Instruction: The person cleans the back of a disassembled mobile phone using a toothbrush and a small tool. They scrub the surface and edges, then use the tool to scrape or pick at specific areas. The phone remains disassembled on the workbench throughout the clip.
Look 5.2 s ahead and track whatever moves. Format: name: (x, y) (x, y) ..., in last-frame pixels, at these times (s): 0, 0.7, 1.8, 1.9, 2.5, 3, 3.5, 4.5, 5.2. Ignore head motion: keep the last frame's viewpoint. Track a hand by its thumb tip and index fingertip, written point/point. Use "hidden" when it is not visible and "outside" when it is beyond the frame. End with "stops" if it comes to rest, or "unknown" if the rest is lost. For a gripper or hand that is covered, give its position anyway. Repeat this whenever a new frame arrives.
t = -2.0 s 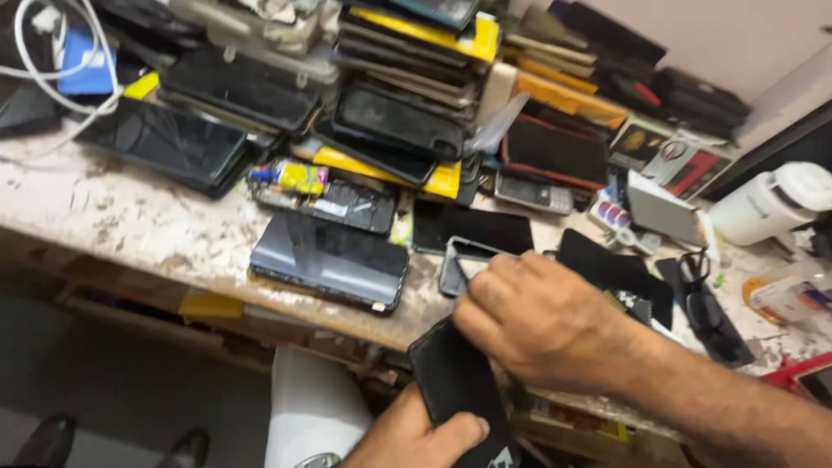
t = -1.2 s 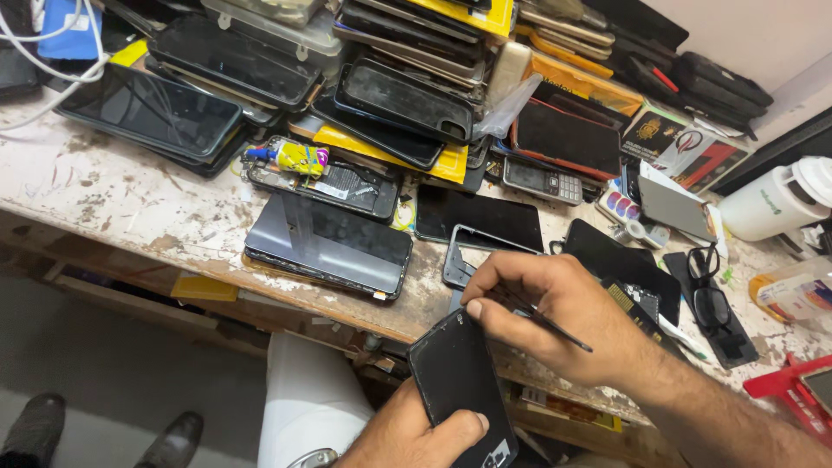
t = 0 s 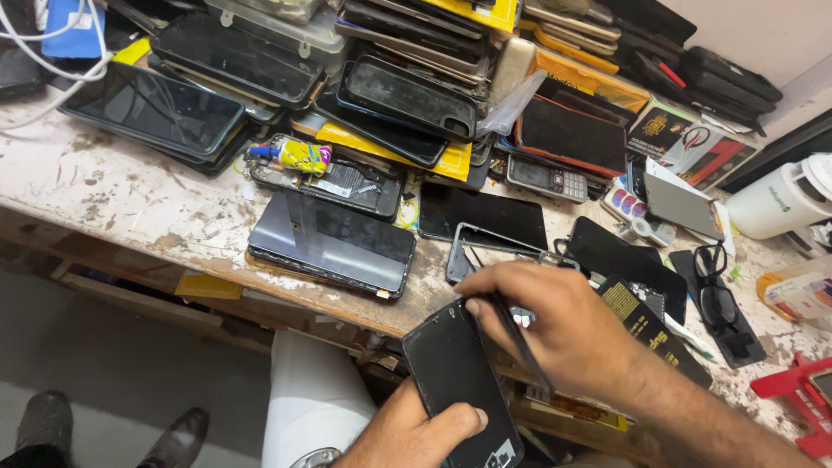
black smartphone: (462, 387) (467, 412) (467, 400) (465, 400) (466, 413) (468, 409) (458, 400) (458, 413) (457, 419)
black tweezers: (510, 325) hidden (545, 310) (526, 321) (484, 309) (526, 338) (543, 309) (521, 409) (532, 419)
left hand: (473, 415)/(478, 371) (474, 429)/(475, 369) (477, 431)/(486, 397) (474, 431)/(483, 398) (476, 447)/(481, 400) (479, 443)/(485, 388) (466, 428)/(477, 396) (472, 421)/(475, 390) (474, 425)/(481, 402)
right hand: (473, 309)/(467, 292) (484, 339)/(474, 317) (502, 293)/(502, 295) (486, 310)/(482, 298) (487, 335)/(472, 307) (504, 328)/(496, 306) (495, 286)/(488, 280) (476, 372)/(483, 355) (487, 386)/(498, 372)

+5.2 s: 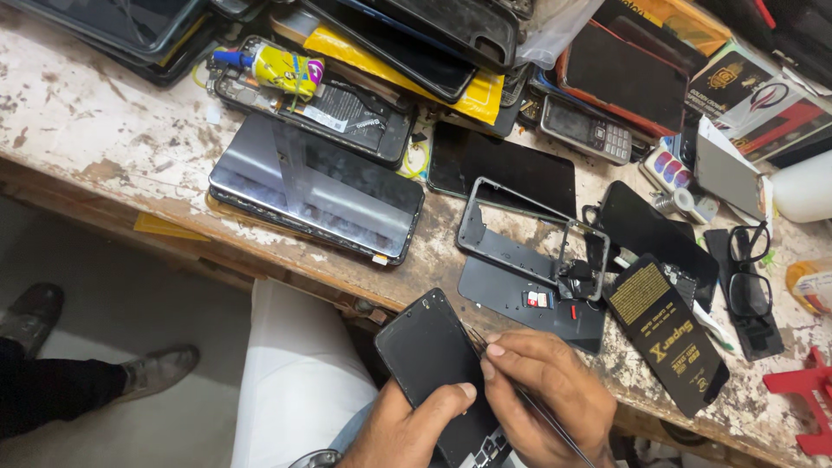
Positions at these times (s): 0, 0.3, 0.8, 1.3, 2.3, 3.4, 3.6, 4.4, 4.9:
black tweezers: (529, 399) (529, 405) (530, 405) (514, 414) (493, 396) (491, 383) (506, 363) (506, 360) (515, 351)
left hand: (463, 392)/(471, 368) (465, 393)/(473, 362) (466, 392)/(472, 353) (462, 395)/(471, 364) (457, 393)/(463, 355) (455, 392)/(457, 345) (461, 384)/(464, 362) stops
right hand: (483, 359)/(498, 347) (483, 366)/(498, 355) (482, 362)/(501, 354) (469, 366)/(481, 348) (463, 362)/(465, 337) (460, 347)/(460, 327) (456, 333)/(460, 318) (456, 328)/(465, 317) (464, 323)/(470, 316)

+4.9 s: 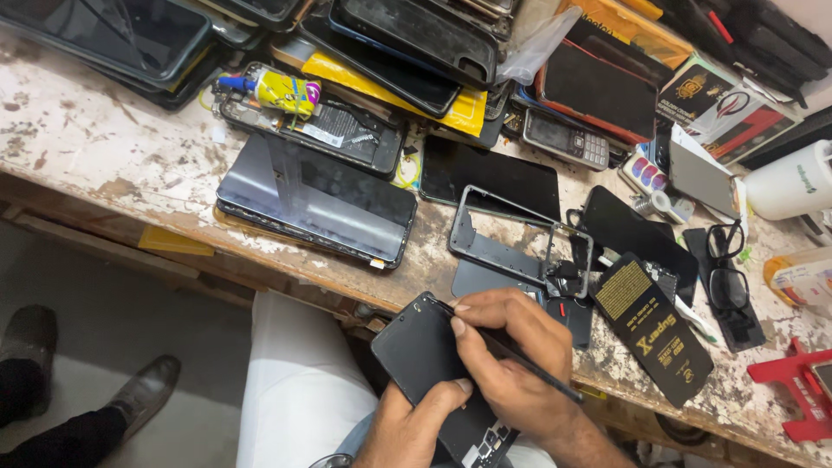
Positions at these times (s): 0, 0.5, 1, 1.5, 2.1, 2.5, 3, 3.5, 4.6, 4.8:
black smartphone: (442, 380) (440, 382) (439, 378) (450, 396) (460, 396) (460, 395) (453, 398) (456, 397) stops
black tweezers: (510, 351) (511, 310) (530, 310) (460, 288) (502, 308) (530, 287) (462, 284) (521, 281) (462, 288) (468, 285)
left hand: (460, 386)/(462, 364) (455, 386)/(454, 360) (452, 383)/(451, 366) (461, 408)/(466, 371) (470, 409)/(479, 379) (469, 406)/(479, 383) (463, 409)/(468, 369) (467, 410)/(479, 381) (467, 403)/(471, 376) (468, 402)/(470, 375)
right hand: (460, 326)/(465, 319) (461, 310)/(458, 305) (484, 294)/(479, 281) (468, 343)/(444, 306) (481, 304)/(477, 293) (495, 276)/(498, 277) (469, 321)/(452, 292) (486, 275)/(490, 273) (471, 323)/(456, 294) (475, 322)/(459, 290)

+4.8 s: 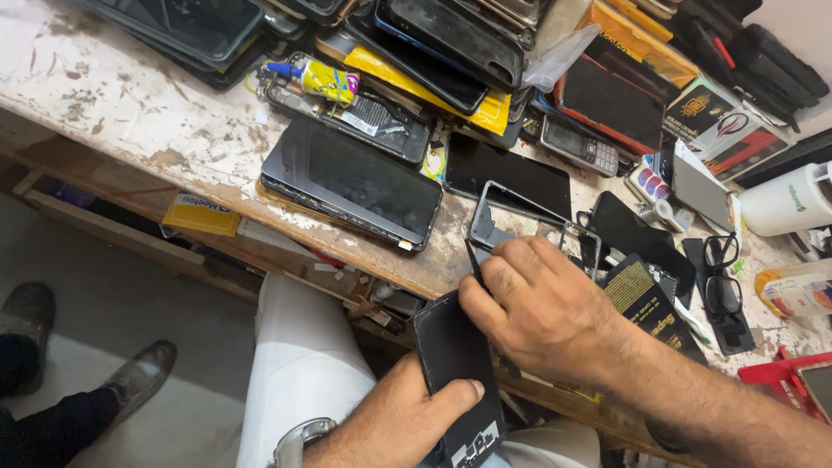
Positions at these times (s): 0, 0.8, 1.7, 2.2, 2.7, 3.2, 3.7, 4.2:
black smartphone: (459, 381) (454, 383) (446, 377) (441, 377) (435, 377) stops
black tweezers: (481, 276) (553, 252) (524, 381) (511, 385) (498, 386) (495, 372) (517, 387) (500, 390)
left hand: (473, 391)/(475, 367) (465, 396)/(482, 366) (455, 385)/(466, 355) (454, 387)/(460, 353) (452, 387)/(465, 355) (445, 386)/(451, 347) (445, 384)/(453, 360) (444, 388)/(455, 359)
right hand: (486, 312)/(473, 280) (527, 209)/(531, 208) (496, 358)/(506, 329) (477, 352)/(488, 333) (464, 344)/(469, 319) (460, 342)/(465, 320) (474, 351)/(483, 333) (468, 354)/(475, 329)

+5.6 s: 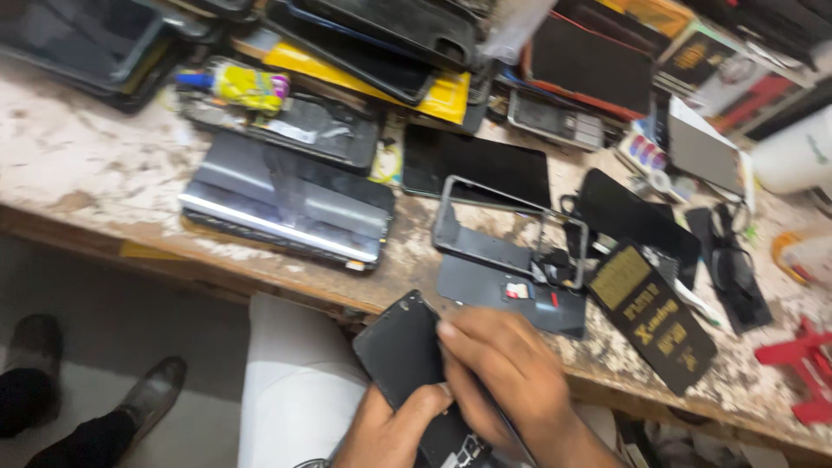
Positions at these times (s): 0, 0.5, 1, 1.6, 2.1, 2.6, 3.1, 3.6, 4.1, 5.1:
black tweezers: (481, 390) (522, 424) (505, 427) (501, 432) (496, 431) (508, 437) (493, 418) (498, 425) (505, 422) hidden
left hand: (441, 388)/(445, 343) (438, 384)/(446, 360) (436, 384)/(448, 353) (438, 384)/(447, 354) (438, 384)/(448, 357) (440, 382)/(450, 354) (437, 384)/(445, 353) (431, 380)/(440, 351) (437, 380)/(443, 345) unknown
right hand: (449, 358)/(450, 334) (481, 392)/(486, 374) (465, 389)/(467, 368) (471, 397)/(472, 378) (469, 397)/(471, 375) (471, 397)/(473, 375) (461, 386)/(463, 362) (465, 387)/(468, 368) (459, 370)/(460, 350) (479, 200)/(480, 186)

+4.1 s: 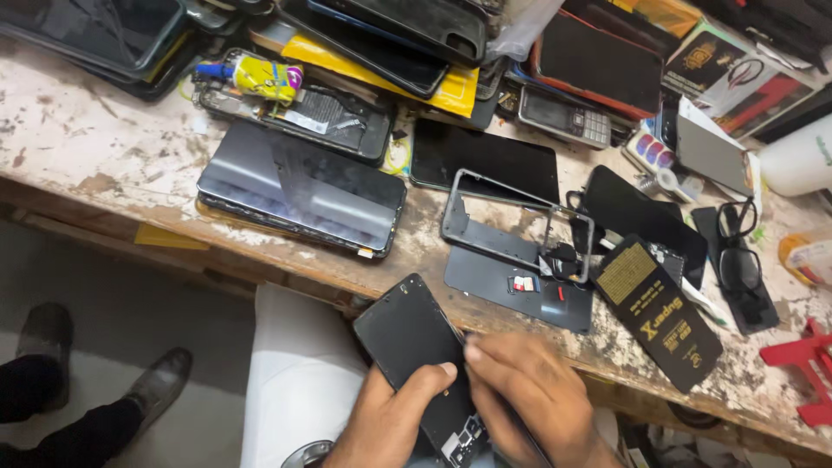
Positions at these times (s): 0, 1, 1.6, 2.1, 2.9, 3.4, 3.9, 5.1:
black smartphone: (422, 368) hidden (474, 291) (471, 301) (436, 396) (432, 399) (435, 397) (442, 399)
black tweezers: (510, 413) hidden (597, 249) (586, 256) (605, 392) (555, 381) (550, 372) (543, 353)
right hand: (464, 362)/(466, 342) (486, 196)/(488, 182) (551, 204)/(556, 199) (540, 211)/(534, 210) (559, 339)/(550, 295) (508, 355)/(512, 334) (502, 354)/(500, 331) (488, 336)/(489, 320)

